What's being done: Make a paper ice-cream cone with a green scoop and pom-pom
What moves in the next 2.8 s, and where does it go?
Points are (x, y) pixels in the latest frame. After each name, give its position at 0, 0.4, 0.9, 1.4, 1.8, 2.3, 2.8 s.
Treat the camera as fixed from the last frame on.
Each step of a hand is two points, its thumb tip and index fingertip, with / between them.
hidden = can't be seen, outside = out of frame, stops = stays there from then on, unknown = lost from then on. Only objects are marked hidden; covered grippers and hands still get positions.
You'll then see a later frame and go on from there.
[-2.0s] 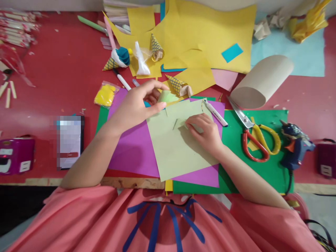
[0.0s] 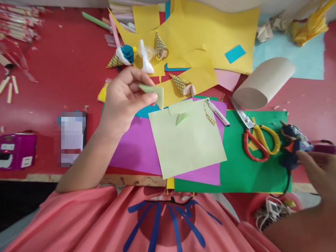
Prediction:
folded light-green paper triangle: (155, 94) (171, 119) (170, 118) (177, 122) (173, 121) stops
blue hot glue gun: (296, 142) (298, 141) (298, 129) (215, 120) (215, 124) (209, 124) (209, 127)
left hand: (160, 98)/(152, 87) (172, 116)/(169, 111) (175, 117)/(167, 115) (180, 120)/(173, 120) (172, 115)/(168, 122) stops
right hand: (291, 150)/(295, 157) (284, 142)/(294, 157) (307, 134)/(289, 134) (204, 130)/(204, 133) (205, 133)/(207, 138) (200, 133)/(208, 140) (199, 141)/(207, 143)

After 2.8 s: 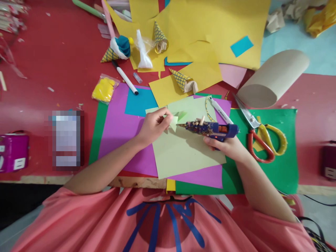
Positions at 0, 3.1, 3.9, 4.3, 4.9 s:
blue hot glue gun: (214, 130) (173, 122) (182, 131) stops
long translucent glue stick: hidden hidden (261, 149) (256, 151) (248, 143)
left hand: (173, 114)/(168, 122) (177, 136)/(176, 133) (183, 147)/(179, 147) (186, 148)/(182, 149) (188, 145)/(182, 145)

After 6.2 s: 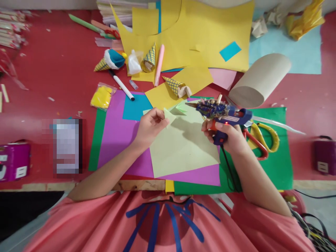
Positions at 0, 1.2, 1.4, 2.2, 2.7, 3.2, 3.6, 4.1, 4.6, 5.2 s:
folded light-green paper triangle: (169, 116) (171, 122) (171, 122) (169, 120) (168, 120) (168, 119) (170, 122) (171, 123) (169, 120) (167, 119)
blue hot glue gun: (224, 116) (211, 125) (211, 125) (207, 128) (206, 128) (206, 129) (210, 126) (213, 125) (282, 124) (283, 124)
long translucent glue stick: (277, 124) (268, 125) (268, 125) (265, 125) (264, 124) (264, 123) (266, 124) (270, 124) (321, 126) (304, 128)
left hand: (174, 119)/(161, 120) (173, 121)/(168, 119) (172, 120)/(167, 118) (171, 118)/(164, 116) (170, 117)/(162, 114) (169, 116)/(161, 114) (172, 120)/(166, 118) (172, 122)/(167, 119) (169, 117)/(161, 116) (169, 116)/(160, 115)
right hand: (214, 123)/(210, 127) (198, 133)/(204, 134) (198, 134)/(201, 133) (196, 137)/(201, 138) (196, 137)/(202, 139) (196, 139)/(202, 140) (198, 136)/(204, 137) (199, 132)/(205, 136) (267, 128)/(269, 127) (232, 117)/(229, 109)

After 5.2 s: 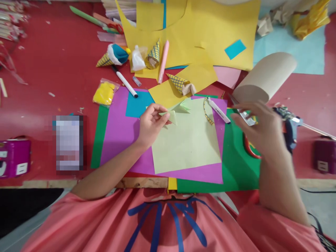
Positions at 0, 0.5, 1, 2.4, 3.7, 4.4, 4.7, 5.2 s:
folded light-green paper triangle: (171, 117) (172, 116) (174, 116) (182, 126) stops
small folded light-green paper triangle: (185, 108) (187, 108) (193, 118) (188, 126) stops
left hand: (173, 114)/(164, 112) (174, 115)/(165, 114) (172, 120)/(167, 116) (183, 129)/(177, 122) (185, 133)/(182, 126) (180, 129)/(180, 125) stops
right hand: (235, 115)/(233, 108) (187, 110)/(187, 112) (194, 118)/(189, 119) (188, 125)/(188, 128) (184, 131)/(187, 130) (187, 129)/(186, 126) (189, 129)/(187, 128) (189, 129)/(188, 129)

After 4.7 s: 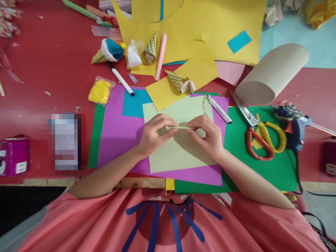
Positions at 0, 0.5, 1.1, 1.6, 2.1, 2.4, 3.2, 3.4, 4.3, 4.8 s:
left hand: (178, 130)/(177, 128) (176, 128)/(176, 127) (177, 129)/(177, 124) (179, 129)/(174, 133) (183, 135)/(178, 136) (181, 132)/(173, 136) (181, 131)/(174, 134) (182, 133)/(174, 134) (185, 133)/(186, 122) (180, 129)/(185, 114)
right hand: (187, 130)/(184, 129) (187, 129)/(186, 129) (187, 128)/(187, 128) (185, 129)/(190, 127) (182, 132)/(187, 134) (184, 131)/(188, 133) (182, 130)/(188, 134) (182, 130)/(187, 135) (184, 137)/(186, 131) (200, 119)/(200, 134)

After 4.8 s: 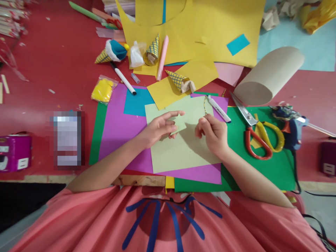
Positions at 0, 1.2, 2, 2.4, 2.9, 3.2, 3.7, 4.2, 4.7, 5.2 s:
folded light-green paper triangle: (179, 124) (187, 124) (187, 122) (190, 119) (188, 121) (193, 117) (178, 118) (177, 118) (178, 121) (179, 121)
small folded light-green paper triangle: (180, 124) (189, 123) (189, 122) (191, 119) (189, 121) (194, 117) (179, 119) (178, 119) (179, 121) (180, 121)
left hand: (180, 127)/(185, 113) (178, 129)/(184, 123) (176, 129)/(186, 123) (172, 122)/(172, 118) (174, 125)/(175, 125) (160, 111)/(160, 122) (176, 122)/(173, 134) (174, 120)/(171, 131) (176, 123)/(172, 135) (177, 124)/(172, 135)
right hand: (200, 118)/(200, 133) (184, 128)/(187, 138) (185, 126)/(188, 138) (190, 122)/(192, 134) (187, 125)/(188, 136) (192, 121)/(192, 133) (190, 123)/(188, 132) (202, 119)/(198, 124) (200, 122)/(206, 126) (198, 129)/(201, 130)

